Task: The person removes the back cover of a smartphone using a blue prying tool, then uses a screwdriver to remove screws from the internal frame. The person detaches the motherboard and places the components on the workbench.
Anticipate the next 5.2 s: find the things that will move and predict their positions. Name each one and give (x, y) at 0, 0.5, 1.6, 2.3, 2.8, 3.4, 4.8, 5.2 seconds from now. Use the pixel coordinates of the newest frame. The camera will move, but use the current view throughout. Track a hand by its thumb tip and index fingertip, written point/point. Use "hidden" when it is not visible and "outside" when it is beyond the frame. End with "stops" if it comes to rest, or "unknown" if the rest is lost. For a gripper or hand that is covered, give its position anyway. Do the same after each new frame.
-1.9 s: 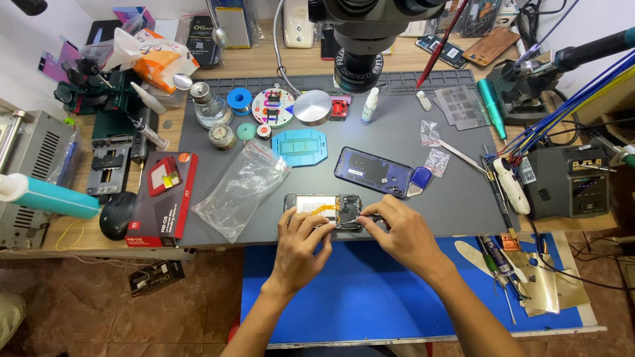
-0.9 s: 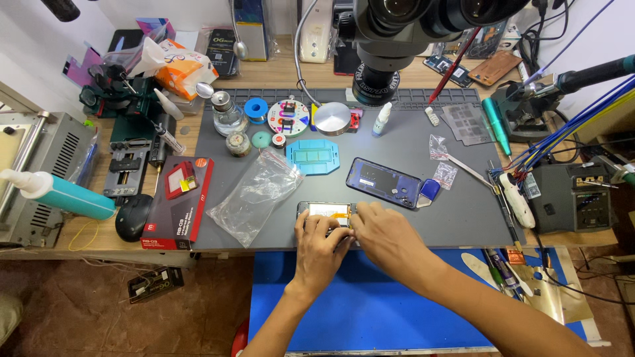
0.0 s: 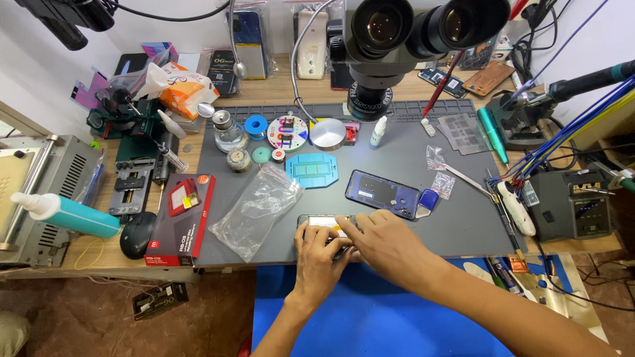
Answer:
small grey screwdriver: hidden hidden (460, 203) (454, 204) hidden hidden (446, 205) (446, 205)
blue prying tool: (427, 202) (427, 202) (427, 202) (427, 202) (427, 202) (446, 202) (400, 230) (400, 229)
left hand: (352, 247)/(349, 244) (351, 246)/(347, 245) (352, 244)/(348, 241) (362, 198)/(356, 196) (357, 217)/(363, 203) (353, 249)/(353, 212) (368, 248)/(370, 210) (372, 244)/(374, 207)
right hand: (351, 251)/(343, 220) (349, 244)/(348, 224) (458, 204)/(461, 195) (449, 206)/(456, 199) (429, 206)/(447, 199) (438, 204)/(450, 199) (389, 229)/(392, 217) (389, 228)/(392, 216)

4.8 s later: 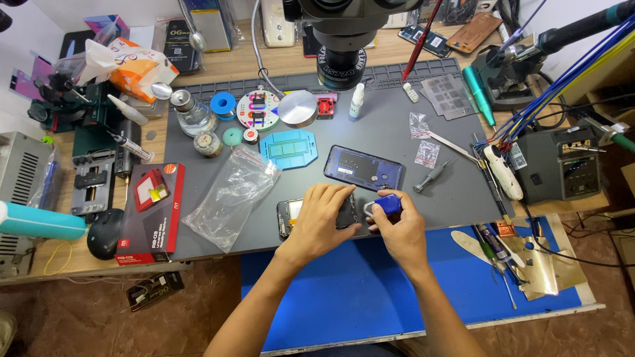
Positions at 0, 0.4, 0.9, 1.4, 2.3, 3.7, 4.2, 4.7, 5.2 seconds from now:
blue prying tool: (385, 206) (385, 205) (385, 205) (406, 206) (399, 206) (394, 205) (394, 206) (394, 206) (396, 214)
black motherboard cover plate: (346, 211) (346, 212) (343, 210) (311, 180) (359, 165) stops
left hand: (354, 227)/(353, 188) (358, 223)/(357, 184) (355, 227)/(353, 181) (322, 199)/(294, 163) (333, 197)/(329, 194) (331, 198)/(329, 199) (333, 205)/(330, 195) (328, 199)/(329, 196) (321, 219)/(318, 212)
right hand: (374, 206)/(376, 193) (374, 205)/(377, 193) (374, 206)/(377, 192) (395, 208)/(408, 187) (390, 207)/(398, 188) (385, 206)/(393, 189) (384, 206)/(393, 190) (384, 206)/(393, 189) (348, 249)/(350, 268)

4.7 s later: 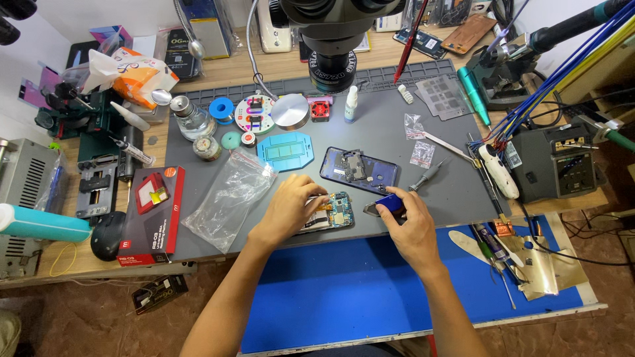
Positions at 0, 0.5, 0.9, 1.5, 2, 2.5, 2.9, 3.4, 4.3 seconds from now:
opened smartphone body: (317, 213) (320, 223) (321, 233) (329, 210) (318, 199) (315, 197) (316, 201) stops
left hand: (324, 200)/(325, 197) (317, 220)/(314, 212) (310, 223)/(316, 213) (315, 213)/(325, 196) (306, 198)/(313, 189) (307, 199)/(312, 185) (296, 196)/(300, 189) (292, 193)/(297, 190) (292, 192)/(296, 189)
right hand: (379, 205)/(387, 189) (343, 249)/(346, 268) (310, 248)/(307, 239) (336, 217)/(331, 217) (352, 199)/(336, 189) (351, 203)/(340, 188) (343, 224)/(341, 201) (337, 230)/(335, 208) (336, 231)/(335, 209)

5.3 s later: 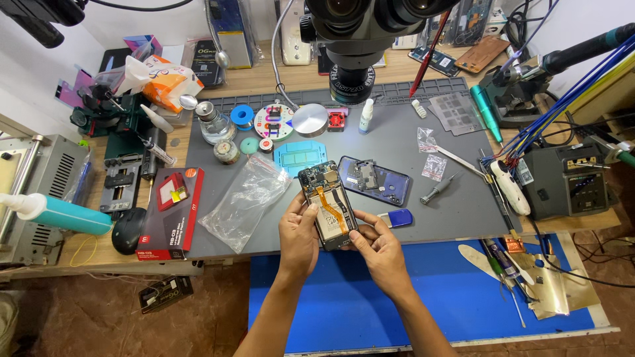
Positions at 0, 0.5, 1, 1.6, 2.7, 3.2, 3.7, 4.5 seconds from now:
opened smartphone body: (328, 205) (323, 208) (321, 211) (329, 214) (342, 211) (340, 211) (339, 211) (346, 219)
left hand: (315, 204)/(315, 184) (304, 197)/(307, 194) (302, 197)/(307, 196) (312, 194)/(316, 198) (340, 206)/(346, 199) (339, 207)/(341, 190) (338, 206)/(348, 199) (343, 213)/(349, 195)
right hand: (352, 233)/(352, 212) (345, 238)/(346, 217) (342, 240)/(342, 219) (348, 242)/(349, 221) (349, 212)/(337, 192) (347, 215)/(332, 198) (348, 215)/(334, 196) (343, 198)/(351, 171)

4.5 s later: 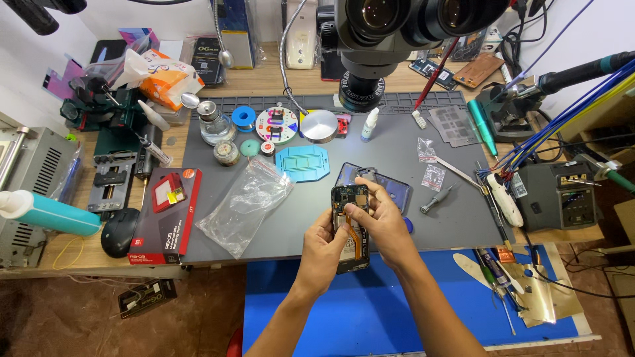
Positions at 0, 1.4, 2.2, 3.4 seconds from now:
opened smartphone body: (350, 228) (346, 228) (340, 222) (336, 226)
left hand: (349, 222)/(354, 204) (338, 217)/(352, 207) (328, 207)/(335, 196) (321, 208)/(327, 208)
right hand: (349, 207)/(355, 179) (344, 207)/(352, 181) (336, 224)/(350, 193) (338, 233)/(347, 201)

